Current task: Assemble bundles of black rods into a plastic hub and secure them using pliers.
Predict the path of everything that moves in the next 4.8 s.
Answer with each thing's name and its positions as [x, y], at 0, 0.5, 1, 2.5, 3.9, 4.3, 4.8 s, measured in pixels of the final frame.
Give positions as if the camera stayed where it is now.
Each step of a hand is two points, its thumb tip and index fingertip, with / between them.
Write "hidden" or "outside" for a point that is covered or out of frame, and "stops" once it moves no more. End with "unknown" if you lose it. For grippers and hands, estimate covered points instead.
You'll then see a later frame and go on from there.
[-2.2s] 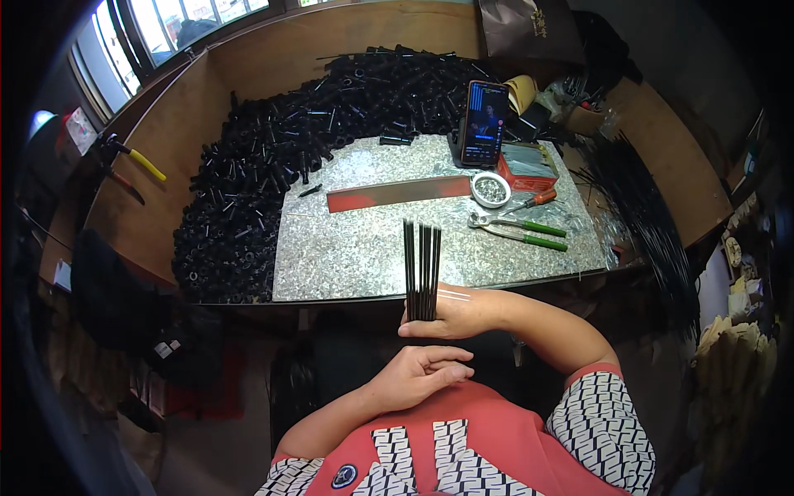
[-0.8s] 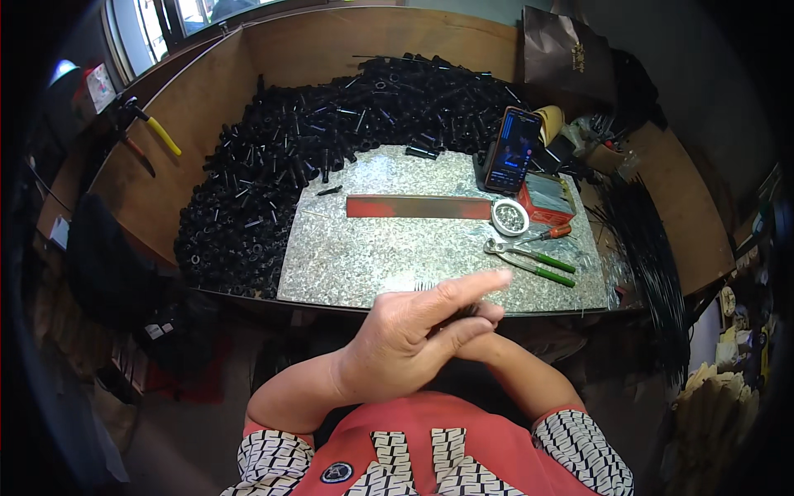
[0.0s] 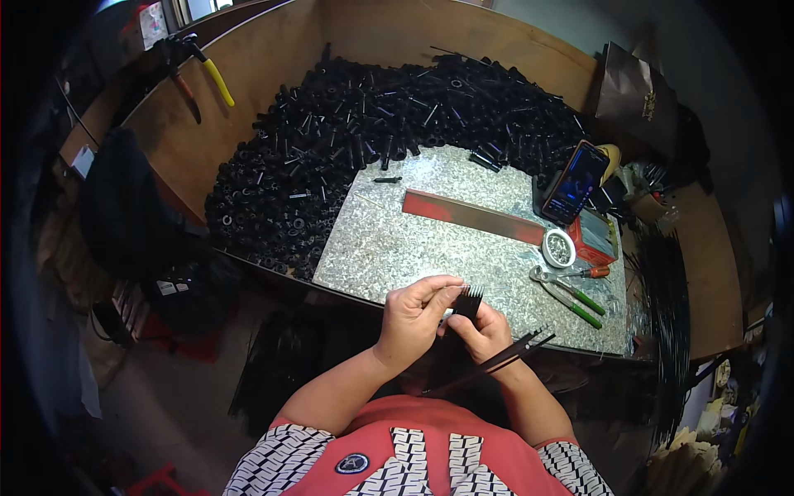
small black plastic hub: hidden hidden hidden [394, 244] [442, 274] stops
left hand: [453, 291]/[459, 283] [423, 260]/[416, 235] [327, 193]/[320, 191] [389, 237]/[398, 219] [440, 270]/[450, 251] [439, 278]/[451, 263] [444, 298]/[448, 278]

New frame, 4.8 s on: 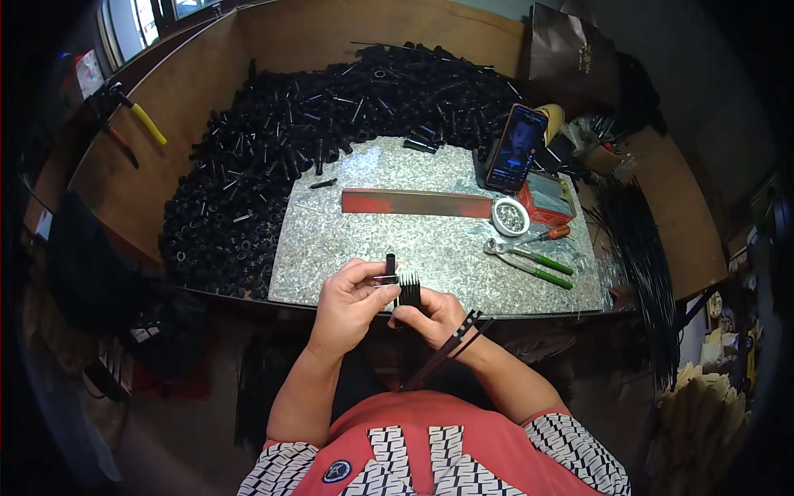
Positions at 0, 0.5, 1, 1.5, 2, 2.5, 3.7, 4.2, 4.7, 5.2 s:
small black plastic hub: [390, 270] [389, 269] [395, 272] [397, 272] [390, 271] [394, 275] [395, 277] [402, 275] [408, 275] [401, 271]
left hand: [396, 290]/[396, 270] [392, 287]/[397, 268] [397, 294]/[405, 270] [396, 290]/[400, 278] [379, 280]/[397, 273] [380, 282]/[403, 279] [381, 285]/[406, 280] [386, 282]/[416, 280] [390, 281]/[415, 284] [389, 279]/[417, 268]
right hand: [397, 310]/[395, 311] [396, 313]/[400, 311] [401, 308]/[398, 309] [398, 312]/[401, 316] [397, 314]/[399, 318] [398, 316]/[398, 320] [404, 312]/[401, 315] [409, 311]/[410, 320] [418, 323]/[422, 323] [452, 172]/[454, 169]

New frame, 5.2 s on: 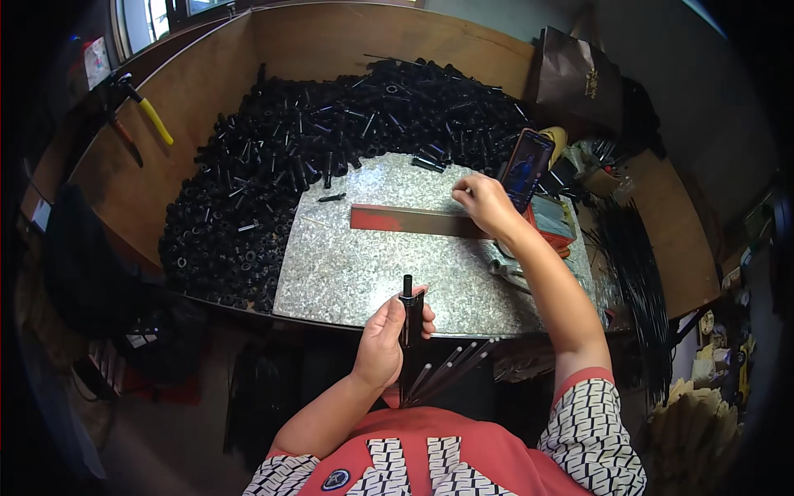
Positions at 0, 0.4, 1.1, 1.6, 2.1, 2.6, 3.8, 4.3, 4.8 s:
bundle of black rods: [412, 332] [410, 330] [421, 333] [422, 340] [426, 339] [424, 338] [412, 349] [408, 352] [395, 350]
small black plastic hub: [407, 291] [405, 294] [422, 292] [424, 296] [425, 300] [421, 299] [414, 306] [406, 307] [382, 313]
black plastic runner sleeve: hidden hidden [432, 250] [424, 276] [422, 273] [425, 273] [417, 275] [408, 278] [377, 282]
left hand: [396, 299]/[422, 288] [392, 301]/[421, 292] [410, 304]/[432, 292] [413, 303]/[440, 311] [415, 306]/[442, 312] [411, 304]/[439, 315] [400, 303]/[427, 305] [395, 305]/[424, 313] [372, 313]/[396, 299]
right hand: [456, 194]/[459, 190] [428, 174]/[427, 162] [445, 260]/[422, 243] [437, 289]/[413, 274] [424, 280]/[410, 252] [421, 284]/[416, 257] [417, 323]/[420, 298] [412, 325]/[416, 306] [394, 329]/[398, 324]

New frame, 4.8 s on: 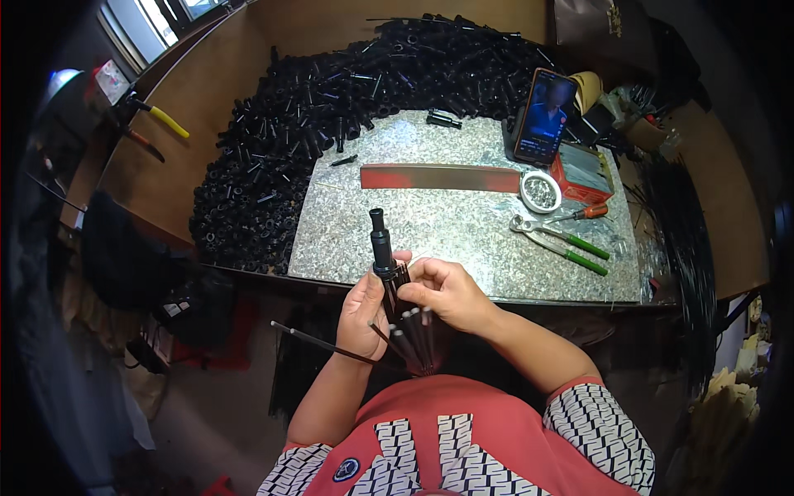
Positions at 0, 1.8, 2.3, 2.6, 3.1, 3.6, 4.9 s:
bundle of black rods: [401, 310] [370, 310] [333, 282] [291, 275] [283, 287] [289, 283] [290, 271]
black plastic runner sleeve: [381, 239] [355, 256] [327, 232] [307, 248] [305, 267] [310, 276] [297, 267]
left hand: [373, 271]/[403, 256] [353, 285]/[396, 257] [303, 294]/[329, 255] [331, 281]/[315, 264] [336, 297]/[317, 277] [330, 309]/[329, 273] [335, 282]/[314, 268]
right hand: [400, 288]/[409, 283] [379, 304]/[397, 311] [356, 287]/[376, 289] [341, 301]/[366, 298] [343, 314]/[362, 310] [343, 320]/[364, 321] [340, 297]/[356, 298]

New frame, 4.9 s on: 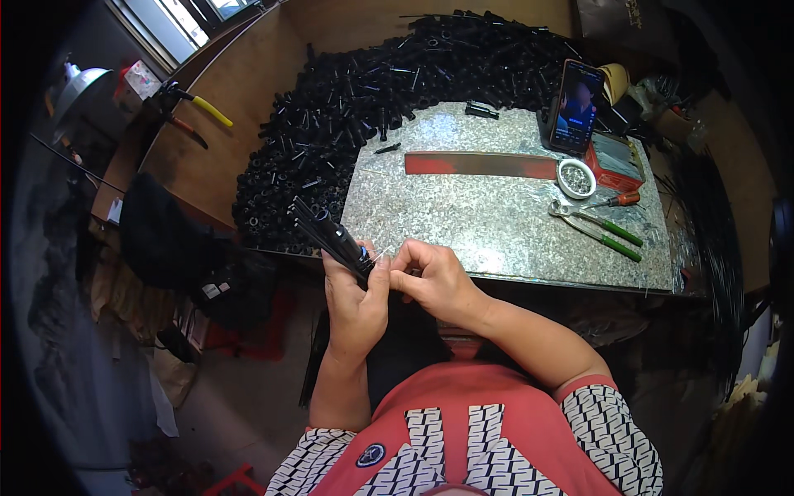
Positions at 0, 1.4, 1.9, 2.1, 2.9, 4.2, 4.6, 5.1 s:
bundle of black rods: [337, 248] [329, 274] [317, 276] [321, 274] [321, 290] [336, 296] [324, 300] [330, 305]
black plastic runner sleeve: [345, 243] [333, 261] [322, 266] [325, 264] [322, 282] [343, 287] [334, 297] [346, 307]
left hand: [382, 259]/[362, 244] [384, 276]/[364, 265] [376, 278]/[356, 268] [378, 280]/[357, 267] [376, 280]/[354, 269] [386, 287]/[366, 278] [382, 298]/[360, 287] [390, 302]/[367, 295]
right hand: [386, 274]/[401, 276] [381, 293]/[379, 295] [375, 294]/[368, 296] [376, 297]/[364, 299] [383, 302]/[373, 295] [384, 292]/[387, 284] [388, 312]/[374, 300] [384, 315]/[381, 312]

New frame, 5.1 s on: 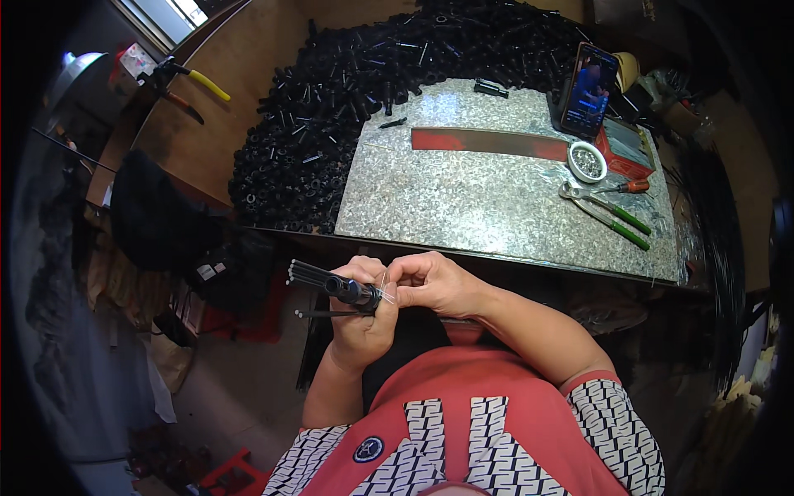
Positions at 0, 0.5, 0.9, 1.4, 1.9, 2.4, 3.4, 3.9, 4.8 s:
bundle of black rods: [330, 288] [315, 256] [320, 239] [330, 251] [349, 262] [379, 261] [382, 266] [388, 258] [402, 259]
black plastic runner sleeve: [347, 290] [340, 260] [342, 246] [351, 255] [366, 267] [390, 263] [397, 269] [400, 259] [413, 264]
green-handled pliers: [602, 210] [602, 210] [599, 208] [579, 213] [513, 243] [492, 244] [480, 297] [485, 284] [493, 290]
left hand: [394, 285]/[371, 277] [385, 257]/[366, 250] [393, 251]/[382, 246] [401, 255]/[392, 261] [424, 276]/[396, 267] [440, 311]/[409, 240] [435, 319]/[438, 262] [450, 311]/[430, 271] [450, 321]/[447, 252]
right hand: [387, 298]/[383, 295] [492, 262]/[487, 233] [615, 217]/[628, 209] [592, 232]/[602, 227] [541, 263]/[558, 250] [516, 242]/[528, 224] [513, 312]/[515, 309] [513, 299]/[518, 275] [523, 315]/[507, 286]

